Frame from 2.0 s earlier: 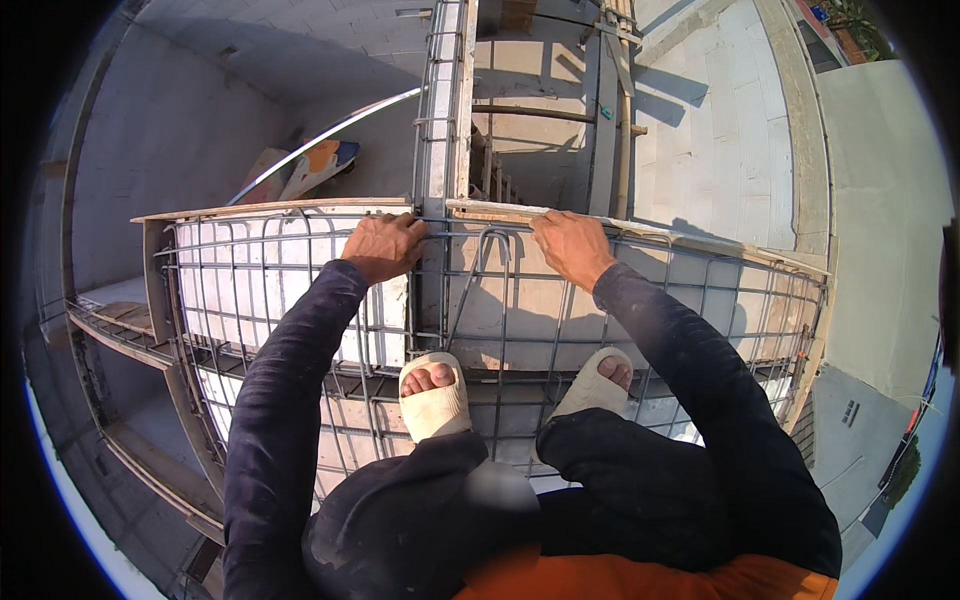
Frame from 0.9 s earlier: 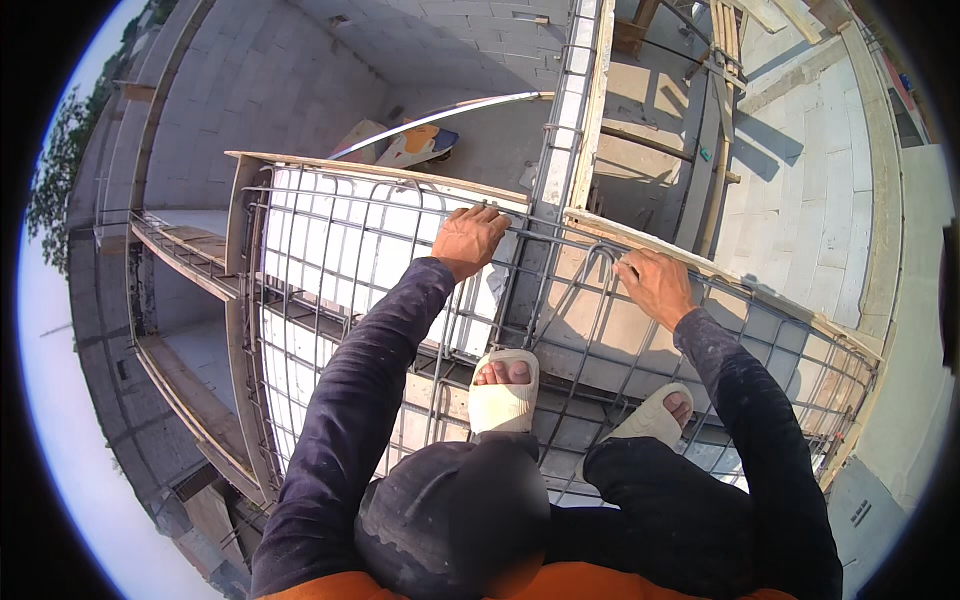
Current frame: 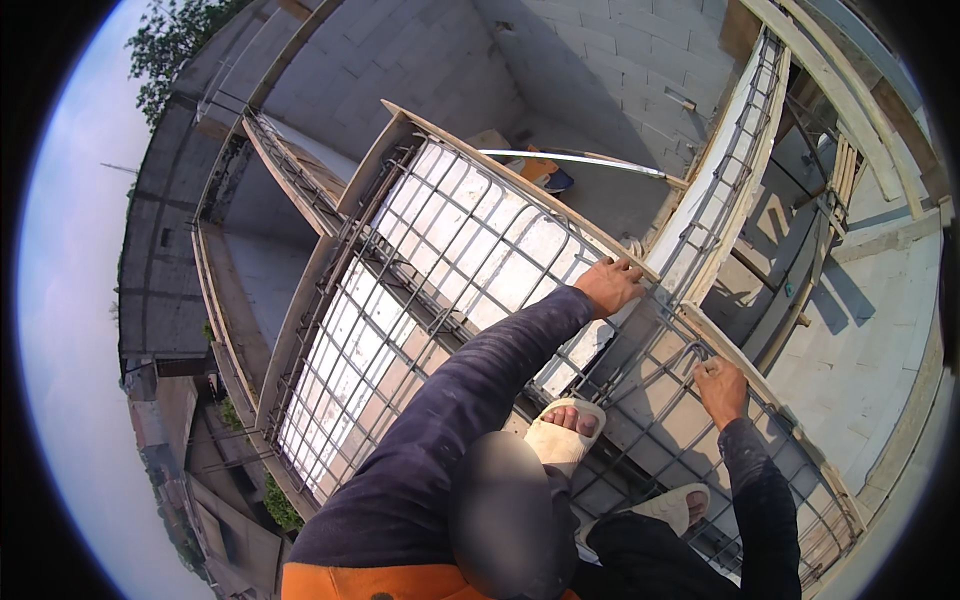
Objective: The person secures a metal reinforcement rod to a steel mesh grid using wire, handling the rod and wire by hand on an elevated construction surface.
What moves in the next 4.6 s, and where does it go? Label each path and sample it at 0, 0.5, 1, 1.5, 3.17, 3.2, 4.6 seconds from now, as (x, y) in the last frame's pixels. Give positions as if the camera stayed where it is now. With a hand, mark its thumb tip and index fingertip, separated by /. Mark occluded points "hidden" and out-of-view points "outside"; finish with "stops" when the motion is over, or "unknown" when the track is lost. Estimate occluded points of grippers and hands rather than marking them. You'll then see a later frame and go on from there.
left hand: (626, 294)/(636, 290) (627, 294)/(637, 291) (623, 291)/(631, 285) (605, 264)/(607, 256) (570, 332)/(555, 322) (569, 332)/(555, 321) (673, 356)/(661, 349)
right hand: (699, 366)/(705, 372) (703, 364)/(708, 373) (701, 360)/(700, 371) (699, 359)/(700, 367) (702, 356)/(713, 352) stops

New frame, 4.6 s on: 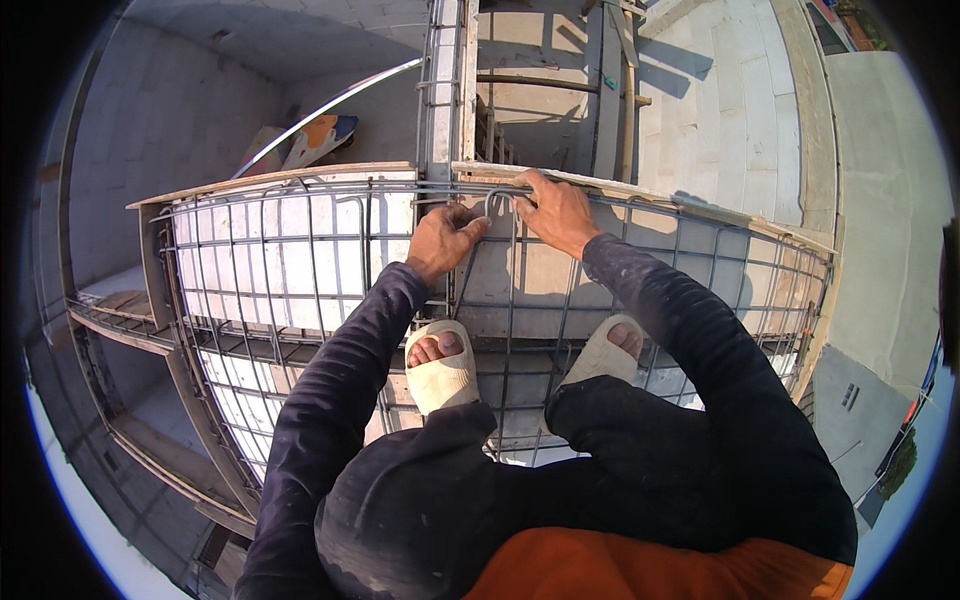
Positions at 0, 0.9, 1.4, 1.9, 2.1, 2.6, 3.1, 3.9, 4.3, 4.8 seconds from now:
small metal wire-tying tool: hidden (522, 226) (547, 233) (577, 239) (574, 239) (566, 233) (621, 252) (676, 281) (698, 331) hidden
left hand: (486, 222)/(475, 221) (438, 210)/(435, 210) (438, 220)/(434, 221) (437, 221)/(433, 223) (439, 220)/(436, 220) (439, 220)/(436, 217) (432, 221)/(430, 220) (422, 222)/(420, 219) (388, 217)/(387, 209) (364, 211)/(361, 205)
right hand: (520, 203)/(526, 186) (511, 233)/(517, 232) (534, 234)/(548, 233) (565, 236)/(580, 248) (561, 238)/(575, 248) (556, 236)/(569, 236) (606, 255)/(622, 249) (667, 280)/(675, 278) (699, 330)/(708, 326) (723, 326)/(725, 327)

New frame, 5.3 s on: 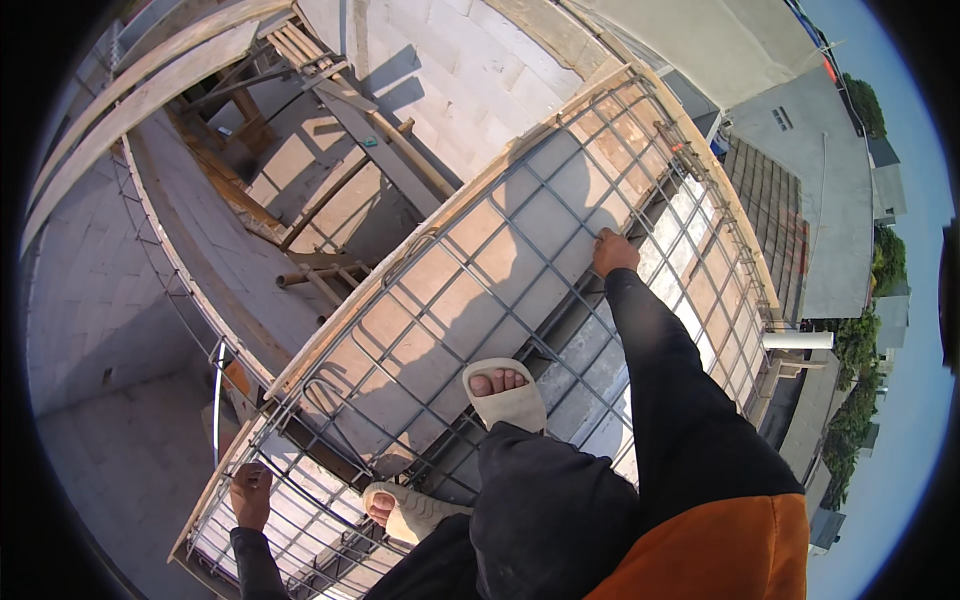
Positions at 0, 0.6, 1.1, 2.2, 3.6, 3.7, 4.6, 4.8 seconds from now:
small metal wire-tying tool: hidden hidden (630, 264) (553, 176) (476, 273) (480, 268) (429, 315) (430, 306)
left hand: (266, 474)/(262, 470) (266, 492)/(263, 490) (272, 484)/(268, 482) (278, 496)/(274, 496) (265, 484)/(261, 482) (264, 484)/(260, 482) (264, 473)/(259, 472) (263, 468)/(259, 465)
right hand: (597, 242)/(602, 240) (598, 239)/(604, 237) (622, 267)/(630, 258) (548, 174)/(551, 174) (467, 275)/(472, 261) (468, 270)/(472, 258) (419, 321)/(425, 306) (422, 311)/(429, 306)

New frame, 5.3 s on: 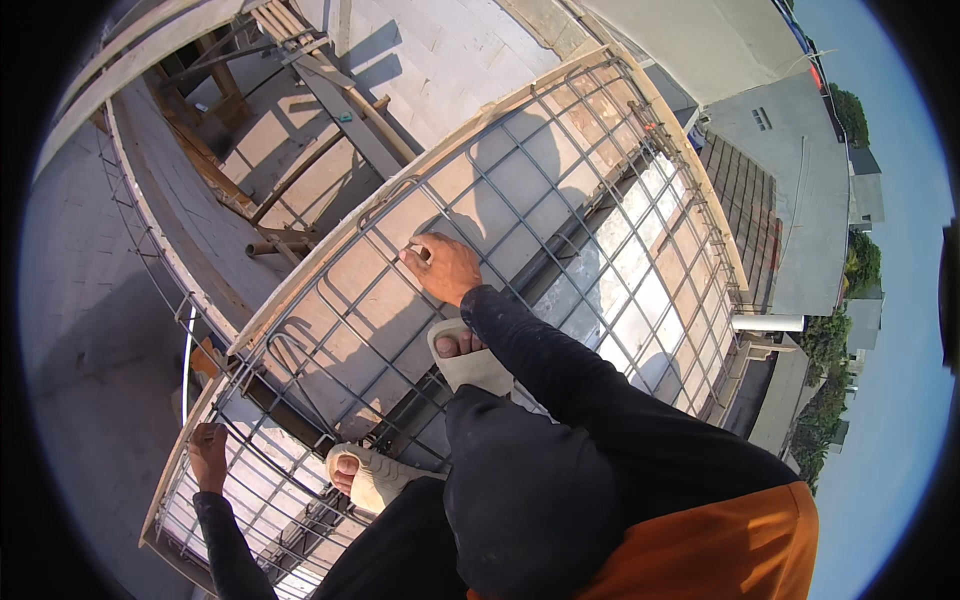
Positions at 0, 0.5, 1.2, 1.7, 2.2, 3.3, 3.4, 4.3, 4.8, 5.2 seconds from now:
small metal wire-tying tool: (418, 252) hidden hidden (381, 328) (373, 328) (345, 367) (344, 364) (380, 388) (480, 304) hidden
left hand: (221, 430)/(218, 430) (220, 437)/(216, 437) (225, 447)/(221, 447) (228, 439)/(223, 441) (229, 433)/(225, 435) (233, 426)/(229, 429) (232, 426)/(228, 427) outside/(313, 599) outside unknown
right hand: (418, 254)/(425, 244) (571, 213)/(574, 207) (573, 207)/(576, 201) (374, 338)/(388, 322) (356, 346)/(369, 327) (337, 381)/(360, 377) (333, 379)/(355, 376) (375, 405)/(391, 397) (460, 326)/(478, 322) (629, 464)/(621, 470)

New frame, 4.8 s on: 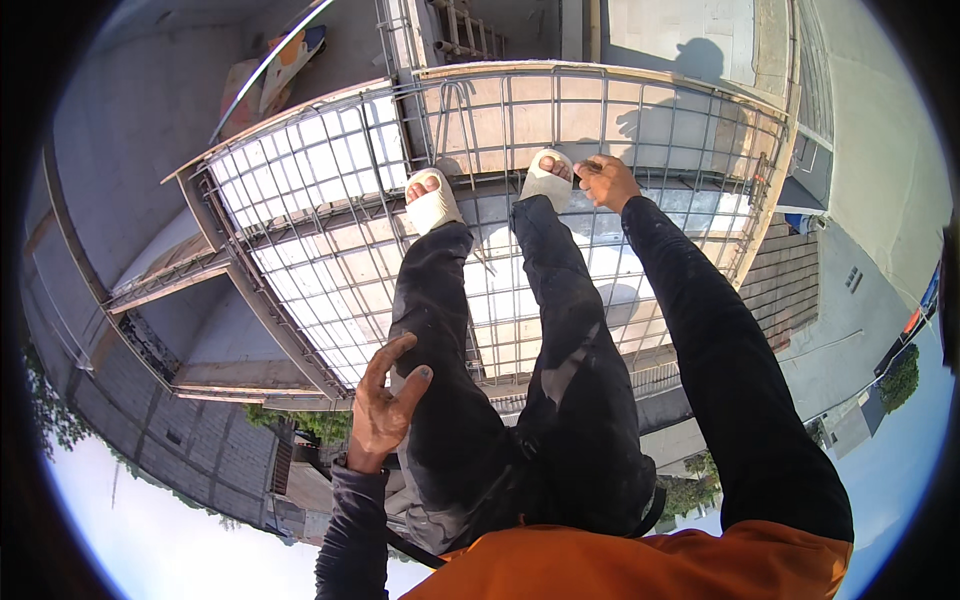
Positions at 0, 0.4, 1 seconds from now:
left hand: (423, 373)/(410, 342) (291, 355)/(288, 327) (297, 356)/(295, 337)
right hand: (574, 167)/(579, 172) (583, 301)/(575, 303) (470, 402)/(466, 398)

